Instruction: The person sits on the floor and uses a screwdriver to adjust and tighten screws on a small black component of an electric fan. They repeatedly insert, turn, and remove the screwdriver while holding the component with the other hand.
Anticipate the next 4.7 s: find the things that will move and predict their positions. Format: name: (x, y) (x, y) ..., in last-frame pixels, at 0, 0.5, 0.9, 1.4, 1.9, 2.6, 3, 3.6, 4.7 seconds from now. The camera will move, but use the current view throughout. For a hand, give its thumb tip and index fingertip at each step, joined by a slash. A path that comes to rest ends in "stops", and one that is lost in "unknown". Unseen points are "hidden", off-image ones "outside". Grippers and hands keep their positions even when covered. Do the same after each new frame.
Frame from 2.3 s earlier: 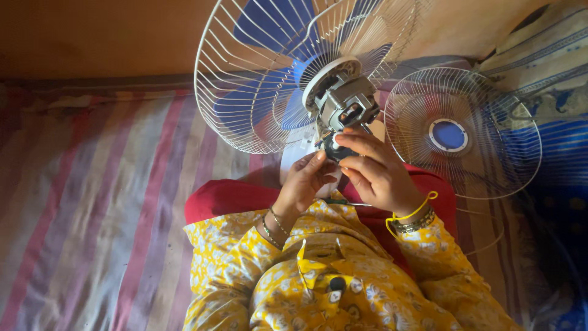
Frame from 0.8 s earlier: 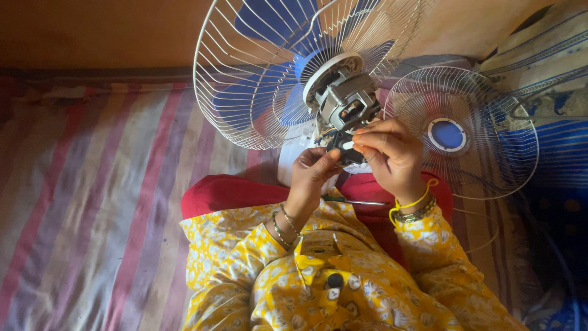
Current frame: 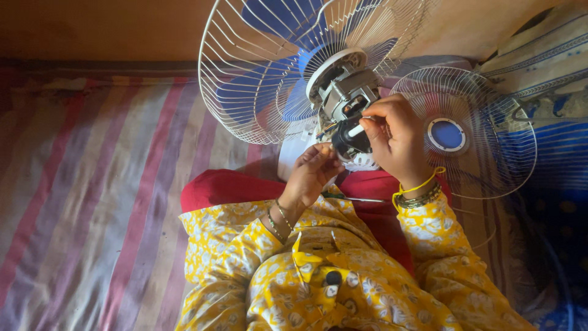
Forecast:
black plastic gearbox with white knob: (350, 137) (349, 133) (348, 130) (346, 134) (348, 130) (346, 131) (342, 133) (333, 148) (330, 144)
small metal screw: (367, 118) (369, 111) (370, 103) (364, 114) (373, 107) (367, 106) (357, 111) (378, 113) (349, 153)
left hand: (324, 149)/(329, 149) (341, 156)/(331, 142) (341, 155)/(331, 141) (341, 156)/(331, 140) (342, 154)/(331, 141) (340, 155)/(327, 143) (340, 154)/(325, 143) (338, 160)/(326, 150) (335, 158)/(314, 130)
right hand: (362, 117)/(368, 112) (366, 113)/(367, 107) (366, 107)/(368, 101) (359, 116)/(361, 109) (367, 108)/(371, 101) (364, 108)/(366, 101) (355, 112)/(356, 106) (375, 115)/(376, 112) (353, 154)/(355, 148)

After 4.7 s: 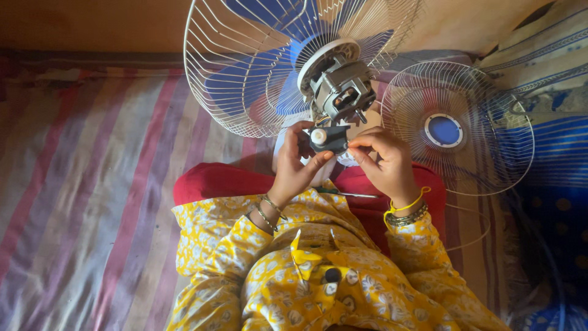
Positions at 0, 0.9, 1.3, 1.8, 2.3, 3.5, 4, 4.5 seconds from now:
left hand: (333, 154)/(312, 125) (337, 159)/(318, 132) (338, 161)/(321, 132) (341, 161)/(323, 131) (334, 156)/(320, 124) stops

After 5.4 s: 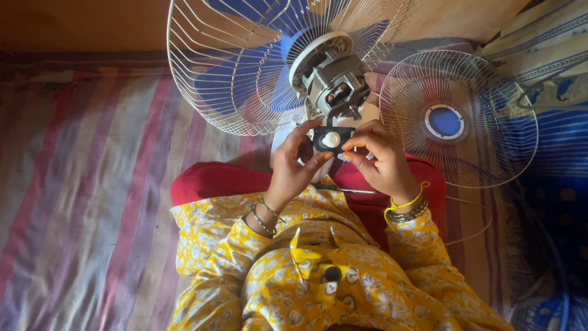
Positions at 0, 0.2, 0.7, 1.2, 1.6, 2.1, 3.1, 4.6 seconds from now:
green-handled screwdriver: (337, 188) (337, 188) (337, 188) (337, 188) (337, 188) (337, 188) hidden (416, 105)
left hand: (334, 155)/(319, 122) (333, 155)/(319, 122) (332, 155)/(319, 122) (332, 155)/(315, 120) (333, 167)/(325, 145) (333, 157)/(329, 146) (329, 157)/(327, 144) (332, 162)/(324, 155)
right hand: (343, 155)/(347, 147) (345, 159)/(345, 143) (345, 158)/(344, 145) (346, 153)/(345, 145) (346, 155)/(343, 145) (340, 153)/(342, 145) (305, 175)/(299, 165) (442, 118)/(414, 80)

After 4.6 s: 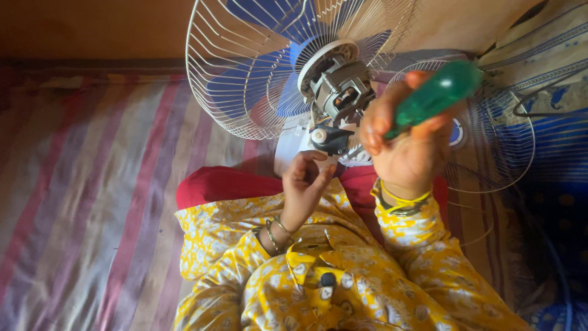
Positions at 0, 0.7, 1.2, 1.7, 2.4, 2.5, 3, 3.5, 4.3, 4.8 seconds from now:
black plastic gearbox with white knob: (329, 140) (326, 140) (338, 142) (337, 141) (337, 140) (337, 140) (338, 141) (343, 150) (328, 145) (326, 143)
green-handled screwdriver: (413, 112) (367, 119) (383, 142) (389, 140) (400, 125) (399, 120) (400, 127) (397, 140) stops
left hand: (332, 167)/(324, 159) (340, 170)/(299, 126) (348, 163)/(324, 116) (345, 159)/(325, 122) (348, 159)/(324, 124) (349, 158)/(325, 122) (347, 160)/(322, 121) (355, 170)/(329, 126) (343, 162)/(317, 124) (339, 161)/(315, 129)
right hand: (439, 124)/(412, 87) (395, 127)/(369, 93) (383, 160)/(398, 113) (402, 155)/(388, 117) (388, 149)/(397, 101) (409, 143)/(395, 95) (417, 147)/(399, 102) (421, 157)/(399, 112) (366, 148)/(399, 111) (380, 152)/(405, 104)

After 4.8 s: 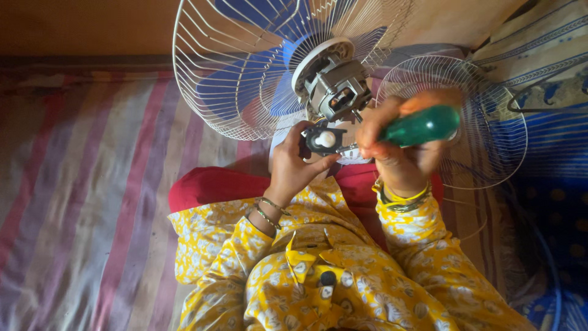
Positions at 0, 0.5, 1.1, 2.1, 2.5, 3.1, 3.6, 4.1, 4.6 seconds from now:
green-handled screwdriver: (400, 132) (386, 131) (391, 136) (376, 138) (385, 140) (397, 153) (410, 168) (417, 163) (399, 173)
left hand: (337, 158)/(313, 126) (337, 151)/(308, 123) (335, 149)/(305, 119) (336, 152)/(304, 121) (338, 153)/(306, 121) (326, 147)/(305, 121) (331, 152)/(307, 125) (334, 156)/(307, 126) (328, 157)/(304, 129)
right hand: (380, 149)/(405, 99) (375, 152)/(387, 97) (397, 155)/(387, 107) (381, 153)/(377, 115) (394, 163)/(380, 121) (392, 176)/(391, 137) (403, 198)/(396, 158) (416, 189)/(403, 155) (397, 202)/(395, 174)

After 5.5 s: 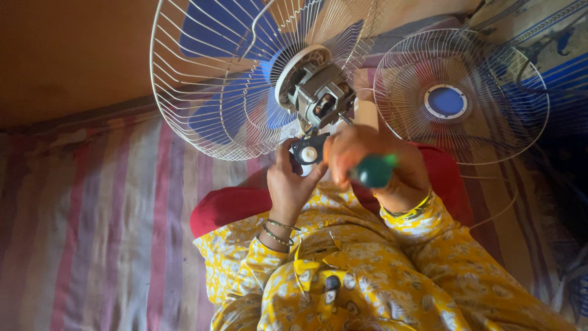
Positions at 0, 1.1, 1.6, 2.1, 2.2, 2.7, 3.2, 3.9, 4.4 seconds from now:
green-handled screwdriver: (366, 171) (357, 171) (359, 158) (379, 139) (374, 149) (355, 172) (345, 155) (358, 159) (376, 157)
right hand: (381, 183)/(345, 173) (365, 181)/(374, 146) (350, 184)/(364, 142) (356, 159)/(396, 122) (356, 164)/(402, 131) (351, 190)/(371, 160) (351, 173)/(359, 144) (357, 182)/(365, 135) (384, 182)/(365, 155)

